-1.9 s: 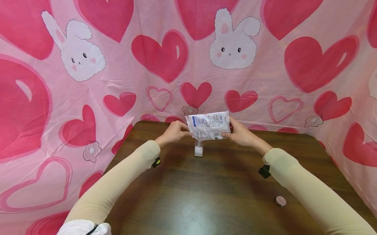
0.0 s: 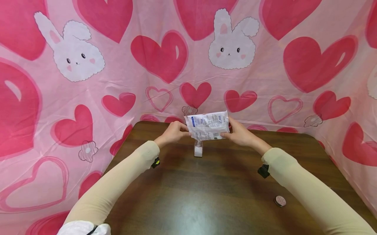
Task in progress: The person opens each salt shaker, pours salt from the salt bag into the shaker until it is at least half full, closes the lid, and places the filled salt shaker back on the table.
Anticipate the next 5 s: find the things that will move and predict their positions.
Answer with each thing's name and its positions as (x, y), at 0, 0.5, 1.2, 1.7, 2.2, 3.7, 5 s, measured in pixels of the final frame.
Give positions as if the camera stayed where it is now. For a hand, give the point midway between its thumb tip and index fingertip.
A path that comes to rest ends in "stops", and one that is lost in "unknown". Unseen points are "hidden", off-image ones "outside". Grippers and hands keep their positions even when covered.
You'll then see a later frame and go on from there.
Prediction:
white salt bag: (208, 125) (208, 125) (208, 125) (208, 125) (208, 126) (211, 129) (216, 131)
right hand: (220, 128) (220, 128) (220, 128) (220, 127) (220, 128) (222, 132) (225, 138)

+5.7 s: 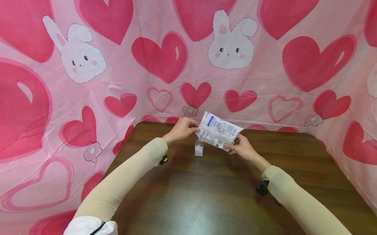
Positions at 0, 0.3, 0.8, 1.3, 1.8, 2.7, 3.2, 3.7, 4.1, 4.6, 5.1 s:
white salt bag: (219, 132) (221, 131) (224, 132) (225, 134) (228, 137) (230, 147) (231, 155) (230, 160) (229, 160) (234, 159) (252, 152)
left hand: (200, 130) (203, 127) (208, 125) (213, 123) (219, 123) (229, 132) (229, 139) (230, 144) (230, 145) (235, 143) (242, 141)
right hand: (226, 141) (227, 143) (229, 145) (231, 148) (234, 154) (229, 158) (228, 154) (228, 158) (230, 158) (236, 155) (254, 149)

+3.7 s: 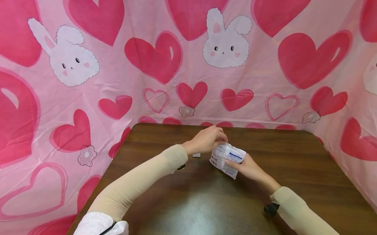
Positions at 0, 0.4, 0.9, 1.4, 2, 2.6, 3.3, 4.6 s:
white salt bag: (227, 160) (226, 160) (232, 159) (249, 151) (264, 152) (260, 152) (257, 155) (255, 154)
left hand: (226, 144) (226, 145) (232, 143) (239, 141) (254, 153) (259, 151) (255, 155) (251, 156)
right hand: (226, 158) (228, 158) (234, 155) (252, 148) (267, 152) (258, 157) (263, 169) (261, 168)

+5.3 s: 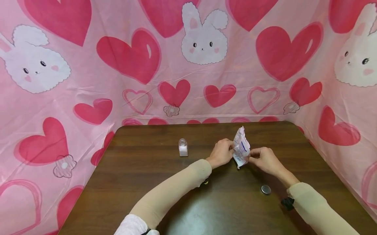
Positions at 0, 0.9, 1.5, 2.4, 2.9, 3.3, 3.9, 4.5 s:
white salt bag: (241, 148) (244, 145) (251, 145) stops
left hand: (235, 151) (237, 150) (239, 153) (239, 149) (237, 150) (233, 155) (223, 160) (207, 160)
right hand: (246, 159) (253, 153) (251, 149) (268, 139) (269, 137) (269, 136) (264, 141) (261, 153)

